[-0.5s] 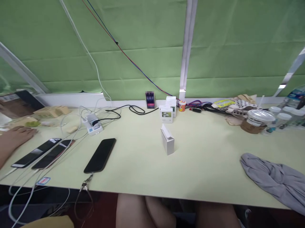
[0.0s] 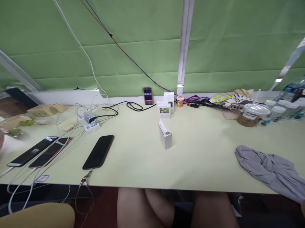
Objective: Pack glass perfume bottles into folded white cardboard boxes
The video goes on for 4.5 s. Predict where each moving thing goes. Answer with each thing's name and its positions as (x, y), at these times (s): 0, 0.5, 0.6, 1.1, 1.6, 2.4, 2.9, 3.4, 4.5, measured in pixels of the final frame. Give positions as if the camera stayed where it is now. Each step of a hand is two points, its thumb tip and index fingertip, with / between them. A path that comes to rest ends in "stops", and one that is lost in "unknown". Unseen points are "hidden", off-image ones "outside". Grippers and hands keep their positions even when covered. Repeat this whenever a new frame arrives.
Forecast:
white perfume box: (165, 136) (165, 136) (166, 134) (169, 137) (165, 137) (148, 123) (136, 122) (148, 125) (140, 124)
white folded cardboard insert: hidden hidden hidden (166, 130) (168, 133) (173, 131) (172, 133) (176, 132) (176, 132)

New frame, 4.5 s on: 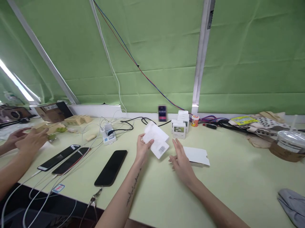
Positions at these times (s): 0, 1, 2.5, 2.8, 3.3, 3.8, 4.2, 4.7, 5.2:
white perfume box: (156, 141) (140, 142) stops
white folded cardboard insert: (196, 156) (203, 157) (150, 131) stops
glass perfume bottle with pink label: hidden (191, 158) (169, 146) (192, 154) (202, 148) (212, 145) (215, 145) stops
gold bottle cap: hidden (197, 173) (175, 140) (198, 151) (226, 147) (226, 151) (233, 150) (235, 154) (235, 154)
left hand: (154, 139)/(146, 135) (199, 172)/(190, 157) (177, 150)/(172, 144) (201, 160)/(193, 154) (211, 152)/(202, 145) (219, 147)/(210, 137) (209, 140)/(202, 135) (178, 130)/(166, 127) (180, 133)/(173, 129)
right hand: (173, 155)/(172, 140) (208, 151)/(208, 157) (177, 141)/(177, 141) (196, 148)/(198, 151) (224, 146)/(224, 146) (226, 151)/(221, 149) (229, 151)/(229, 147) (237, 147)/(234, 147) (224, 143)/(220, 140)

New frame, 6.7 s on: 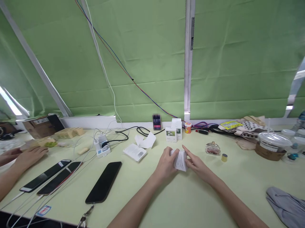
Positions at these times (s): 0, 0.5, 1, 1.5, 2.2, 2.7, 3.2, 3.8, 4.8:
white perfume box: (179, 160) (179, 157) (177, 158) (164, 144) (172, 153) (166, 149) (152, 140) (153, 144) (153, 144)
white folded cardboard insert: hidden hidden (187, 159) (187, 159) (195, 159) (195, 159) (187, 159) (194, 160) (146, 138)
clear glass perfume bottle: hidden hidden hidden hidden hidden hidden hidden (183, 161) (170, 152)
silver bottle cap: hidden hidden hidden hidden hidden hidden hidden (193, 168) (179, 150)
left hand: (179, 167)/(181, 151) (180, 170)/(178, 149) (176, 165)/(179, 150) (167, 154)/(161, 137) (166, 147)/(174, 152) (165, 145)/(171, 150) (149, 140)/(145, 137) (186, 160)/(181, 150) (177, 155)/(171, 143)
right hand: (186, 158)/(182, 145) (189, 155)/(189, 143) (186, 156)/(185, 157) (194, 152)/(192, 152) (179, 159)/(177, 153) (173, 163)/(172, 159) (193, 152)/(192, 154) (200, 149)/(203, 160) (170, 143)/(169, 147)

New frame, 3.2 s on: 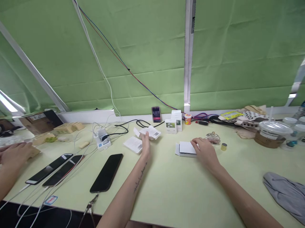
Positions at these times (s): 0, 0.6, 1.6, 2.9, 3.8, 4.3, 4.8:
white folded cardboard insert: (187, 149) (193, 150) (147, 130) stops
clear glass perfume bottle: hidden (183, 151) (170, 143) (205, 143) (202, 143) (215, 144) (217, 140)
silver bottle cap: hidden (192, 158) (178, 141) (235, 146) (229, 148) (230, 147) (227, 147)
left hand: (148, 132)/(144, 130) (186, 151)/(181, 141) (177, 146)/(171, 135) (213, 147)/(204, 139) (207, 145)/(199, 138) (219, 150)/(210, 139) (218, 146)/(207, 128)
right hand: (192, 142)/(191, 144) (199, 140)/(202, 150) (169, 135)/(168, 138) (235, 146)/(234, 145) (211, 144)/(206, 145) (230, 146)/(227, 147) (225, 146)/(223, 138)

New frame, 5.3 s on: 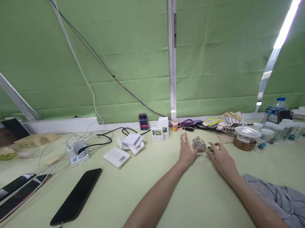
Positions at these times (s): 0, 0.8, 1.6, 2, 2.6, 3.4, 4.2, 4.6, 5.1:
white perfume box: (157, 134) (170, 157) (170, 165) (168, 162) (159, 163) (160, 161) (161, 158) (162, 158) (117, 140)
white folded cardboard insert: hidden hidden hidden (173, 162) (174, 164) (187, 164) (187, 164) (187, 164) (176, 163)
left hand: (200, 147)/(185, 132) (175, 166)/(164, 148) (174, 183)/(172, 156) (173, 182)/(169, 153) (167, 184)/(166, 156) (151, 148)/(161, 153) (155, 151)/(159, 154) (156, 150)/(156, 150) (128, 138)/(111, 132)
right hand: (210, 150)/(210, 143) (173, 155)/(173, 149) (175, 163)/(173, 151) (176, 162)/(172, 163) (180, 159)/(183, 165) (166, 168)/(165, 159) (173, 163)/(171, 157) (175, 164)/(173, 166) (179, 159)/(179, 158)

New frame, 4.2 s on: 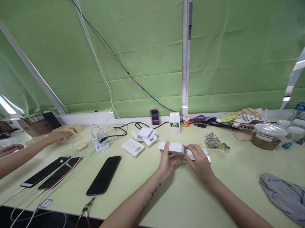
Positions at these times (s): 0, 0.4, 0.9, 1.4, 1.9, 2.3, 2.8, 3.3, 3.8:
white perfume box: (175, 148) (176, 148) (134, 130) (124, 144) stops
white folded cardboard insert: (203, 154) (203, 154) (189, 154) (191, 154) (199, 156) (196, 155) (152, 120) (147, 124) (147, 124)
clear glass perfume bottle: hidden hidden hidden (191, 160) (192, 157) (186, 160) (182, 163) (183, 160) (182, 160)
silver bottle cap: hidden hidden hidden hidden (199, 165) (194, 164) (185, 151) (189, 162) (192, 161)
left hand: (169, 142)/(172, 145) (170, 141)/(169, 141) (143, 129)/(128, 123) (188, 157)/(186, 152) (194, 171)/(196, 150) (188, 170)/(188, 156) (187, 162)/(188, 158) (186, 169)/(187, 157) (187, 162)/(179, 168)
right hand: (186, 154)/(184, 148) (188, 155)/(186, 157) (192, 152)/(191, 150) (199, 155)/(194, 151) (204, 143)/(203, 145) (206, 142)/(205, 143) (170, 121)/(169, 125) (188, 160)/(191, 168) (195, 164)/(192, 163)

